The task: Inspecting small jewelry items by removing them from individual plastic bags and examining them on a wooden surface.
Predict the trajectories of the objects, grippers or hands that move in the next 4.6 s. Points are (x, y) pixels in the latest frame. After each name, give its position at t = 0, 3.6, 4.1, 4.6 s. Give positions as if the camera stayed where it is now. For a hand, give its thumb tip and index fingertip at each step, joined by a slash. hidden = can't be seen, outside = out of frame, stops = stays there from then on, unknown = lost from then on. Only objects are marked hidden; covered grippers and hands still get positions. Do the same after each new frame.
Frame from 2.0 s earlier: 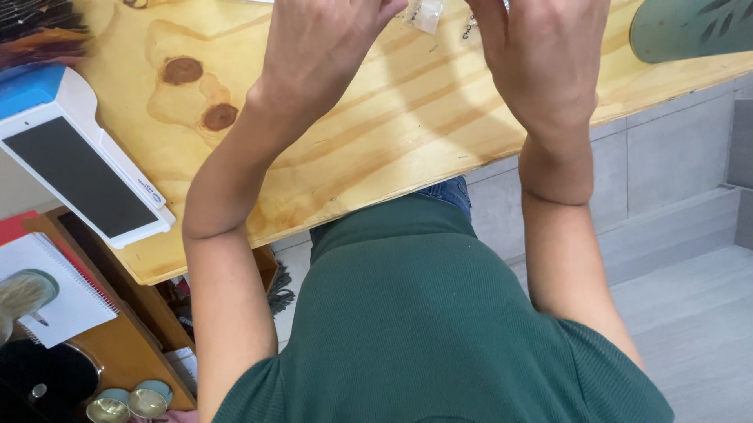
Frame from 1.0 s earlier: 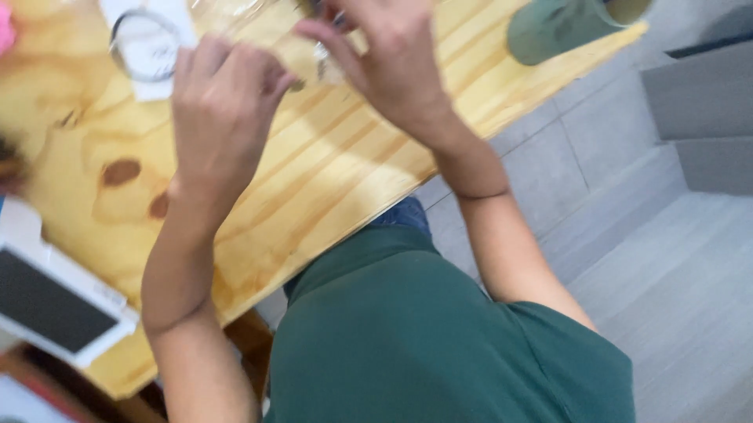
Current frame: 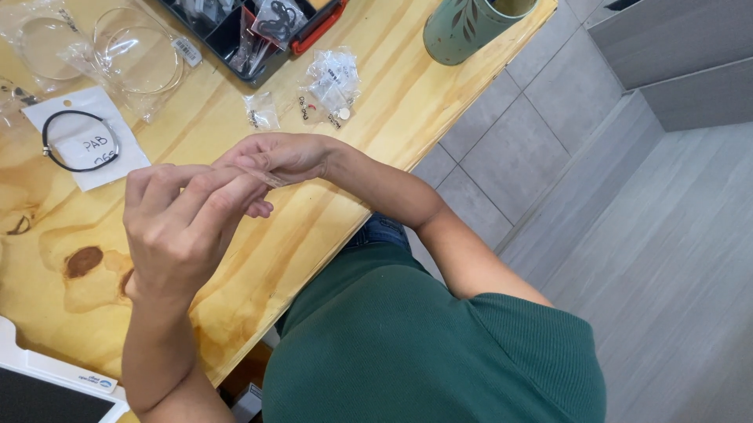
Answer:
small clear plastic pendant bag: (266, 176) hidden hidden (258, 155)
left hand: (256, 179)/(256, 181) (140, 160)/(167, 133) (147, 163)/(160, 134) unknown
right hand: (244, 160)/(213, 201) (192, 105)/(205, 117) unknown

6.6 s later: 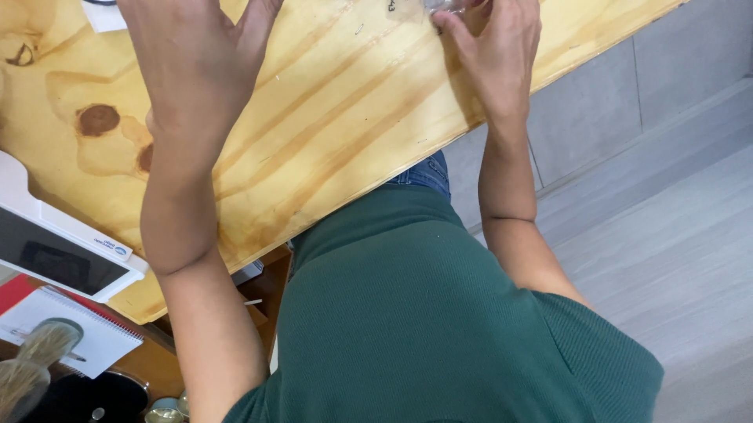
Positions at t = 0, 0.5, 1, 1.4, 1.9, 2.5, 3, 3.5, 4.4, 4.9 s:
small clear plastic pendant bag: (445, 6) (275, 69) hidden hidden hidden hidden (71, 163) (176, 145) (147, 178) (158, 174)
right hand: (435, 9)/outside outside outside (137, 28)/outside (155, 22)/(178, 6) outside (284, 40)/(294, 33) (309, 85)/(308, 85) (295, 87)/(309, 76) (309, 53)/(321, 50)

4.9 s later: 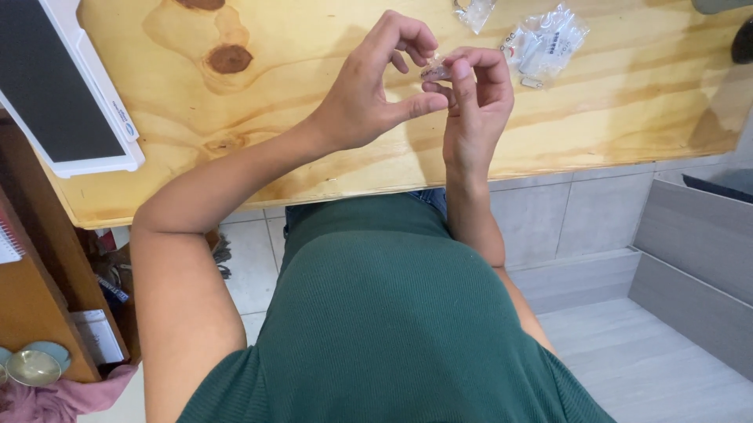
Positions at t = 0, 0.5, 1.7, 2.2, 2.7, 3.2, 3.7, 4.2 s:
small clear plastic pendant bag: (435, 73) (422, 56) hidden hidden hidden (382, 37) stops
round silver pendant: hidden (404, 50) (403, 71) (404, 70) (442, 70) (479, 70) (606, 70) (568, 99)
left hand: (442, 93)/(431, 49) (406, 17)/(407, 31) unknown
right hand: (457, 62)/(460, 66) (459, 60)/(461, 63) (425, 47)/(435, 56) (400, 81)/(403, 62) (436, 72)/(451, 67) (477, 65)/(498, 62) (621, 74)/(624, 84) (587, 103)/(570, 117)

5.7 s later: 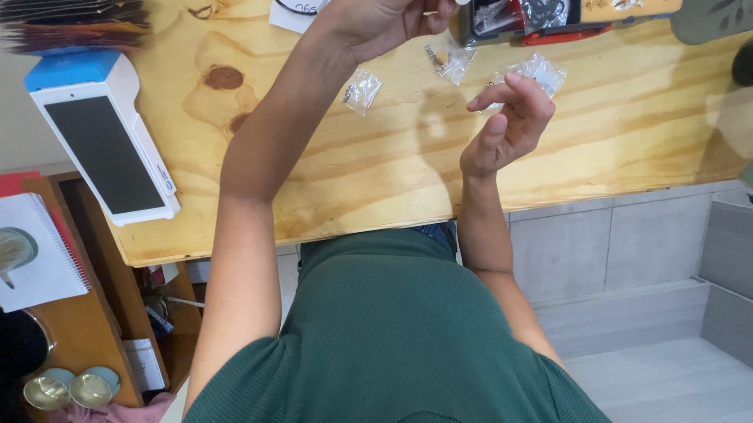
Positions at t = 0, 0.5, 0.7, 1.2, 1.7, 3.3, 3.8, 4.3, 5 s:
small clear plastic pendant bag: (361, 92) (361, 92) (361, 92) (361, 92) (361, 92) (361, 92) (361, 91) (393, 98) (466, 114)
round silver pendant: (461, 2) (475, 14) (472, 17) (478, 3) (487, 15) hidden hidden hidden hidden
left hand: outside (468, 1)/(465, 6) outside outside (481, 1)/(466, 7) unknown
right hand: (503, 115)/(510, 84) (508, 113)/(500, 82) (511, 113)/(500, 83) (515, 112)/(498, 84) (512, 111)/(496, 83) (490, 106)/(486, 93) (431, 83)/(429, 91) (404, 100)/(426, 98) (482, 88)/(476, 85)

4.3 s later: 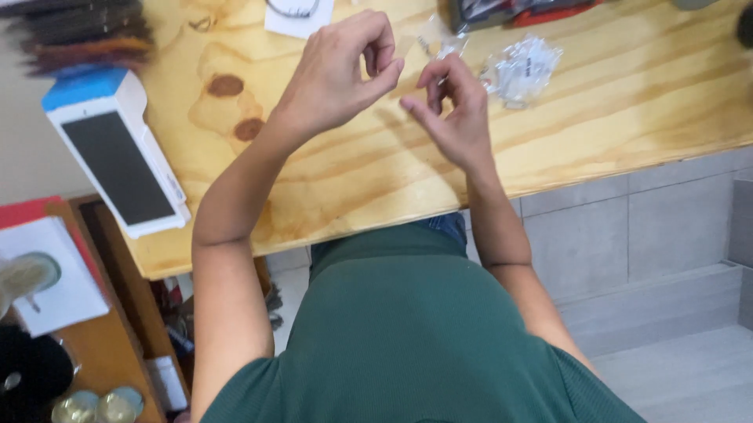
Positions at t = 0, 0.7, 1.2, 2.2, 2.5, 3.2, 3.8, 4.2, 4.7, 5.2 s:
small clear plastic pendant bag: (392, 90) (463, 92) (450, 103) (438, 72) (436, 74) (426, 58) (424, 64) (423, 71) (420, 75) (432, 83)
left hand: (397, 71)/(380, 66) (453, 84)/(462, 65) (438, 67)/(455, 70) (422, 53)/(421, 67) (430, 58)/(420, 67) (416, 48)/(406, 49) (417, 61)/(407, 61) (423, 59)/(420, 64) (417, 47)/(432, 26) (435, 51)/(421, 69)
right hand: (402, 91)/(424, 86) (478, 70)/(472, 69) (456, 87)/(458, 72) (437, 79)/(441, 78) (438, 84)/(441, 82) (451, 89)/(450, 90) (443, 92)/(449, 91) (433, 92)/(439, 89) (491, 79)/(490, 76) (500, 65)/(469, 68)

